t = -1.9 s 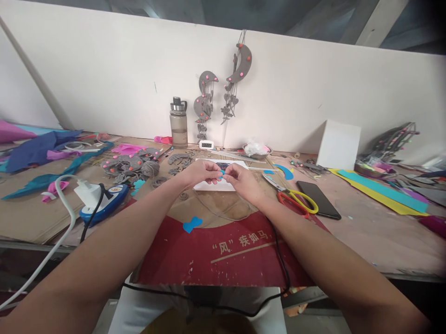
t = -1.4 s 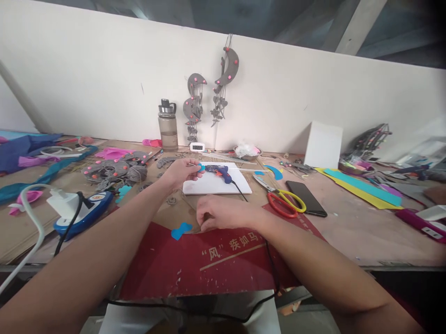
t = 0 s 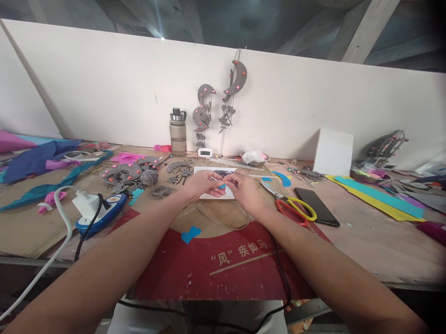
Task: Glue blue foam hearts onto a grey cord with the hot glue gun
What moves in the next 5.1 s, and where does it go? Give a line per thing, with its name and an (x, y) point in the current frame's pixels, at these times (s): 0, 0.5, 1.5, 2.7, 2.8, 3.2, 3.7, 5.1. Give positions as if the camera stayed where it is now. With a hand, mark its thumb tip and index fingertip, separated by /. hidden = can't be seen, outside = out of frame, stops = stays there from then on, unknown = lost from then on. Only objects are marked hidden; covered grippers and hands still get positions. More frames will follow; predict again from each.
blue foam heart piece: (222, 186) (222, 186) (223, 179) (220, 180) (221, 178) (223, 179) (226, 182) (214, 168)
grey cord: (226, 225) (226, 226) (228, 227) (225, 218) (227, 220) (228, 222) (227, 224) (207, 220)
left hand: (229, 183)/(222, 181) (228, 181)/(223, 183) (225, 180)/(221, 180) (227, 180)/(222, 182) (226, 179)/(221, 181) (227, 180)/(224, 181) (232, 183)/(229, 184) (217, 168)/(218, 169)
right hand: (227, 182)/(223, 184) (228, 181)/(225, 183) (230, 176)/(226, 178) (241, 170)/(239, 174) (241, 169)/(240, 173) (233, 178)/(231, 179) (232, 180)/(231, 182) (221, 181)/(222, 176)

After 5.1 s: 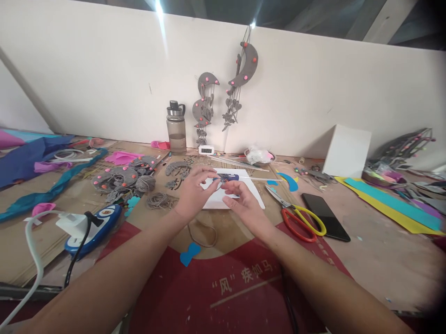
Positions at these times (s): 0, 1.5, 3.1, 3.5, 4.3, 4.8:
blue foam heart piece: (215, 180) (177, 160) (216, 189) (207, 178) (202, 175) (202, 174)
grey cord: (207, 244) (208, 234) stops
blue hot glue gun: (229, 177) (229, 177) (244, 172) (239, 169) (229, 174) (228, 174)
left hand: (219, 180)/(220, 180) (180, 160)/(178, 162) (216, 189)/(215, 192) (209, 180)/(208, 180) (207, 176)/(202, 176) (206, 176)/(202, 176)
right hand: (223, 197)/(225, 189) (227, 203)/(230, 207) (241, 186)/(241, 176) (238, 187)/(237, 177) (231, 189)/(231, 173) (231, 188)/(231, 172)

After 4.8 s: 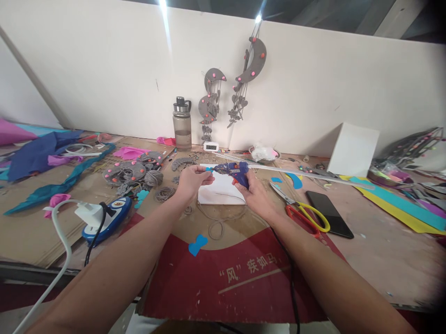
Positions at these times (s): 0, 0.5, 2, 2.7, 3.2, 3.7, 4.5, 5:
blue foam heart piece: (209, 170) (209, 169) (209, 170) (210, 170) (210, 170) (213, 169) (215, 171) (225, 179)
left hand: (213, 172)/(209, 172) (211, 172)/(209, 171) (212, 172)/(209, 172) (213, 172)/(209, 171) (214, 171)/(209, 172) (214, 169)/(211, 171) (217, 172)/(213, 172) (225, 181)/(224, 180)
right hand: (237, 183)/(237, 168) (237, 182)/(237, 168) (238, 182)/(238, 169) (238, 182)/(238, 169) (239, 181)/(238, 169) (243, 180)/(245, 180) (234, 181)/(232, 183) (237, 178)/(236, 180)

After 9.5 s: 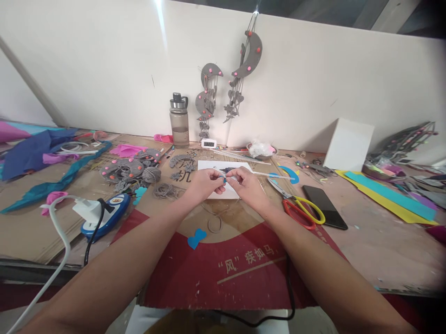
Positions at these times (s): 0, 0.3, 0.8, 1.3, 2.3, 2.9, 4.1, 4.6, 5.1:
blue foam heart piece: (224, 177) (225, 181) (224, 176) (227, 176) (224, 173) (198, 155) (217, 165) (213, 176) (210, 169)
grey cord: (215, 223) (214, 223) (214, 223) (214, 222) (215, 223) (188, 202) (213, 212) (212, 220) (212, 219)
blue hot glue gun: (228, 170) (228, 170) (228, 170) (228, 170) (228, 170) (228, 170) (243, 165) (246, 163) (248, 159)
left hand: (224, 182)/(224, 182) (225, 180)/(228, 181) (225, 181)/(224, 181) (226, 179)/(226, 183) (223, 173)/(222, 175) (197, 155)/(197, 156) (216, 162)/(215, 162) (216, 173)/(212, 175) (212, 168)/(209, 169)
right hand: (229, 178)/(227, 178) (231, 178)/(230, 180) (230, 177)/(228, 176) (231, 178)/(230, 181) (230, 177)/(229, 182) (228, 180)/(226, 184) (250, 177)/(253, 170) (250, 174)/(251, 165) (246, 173)/(249, 166)

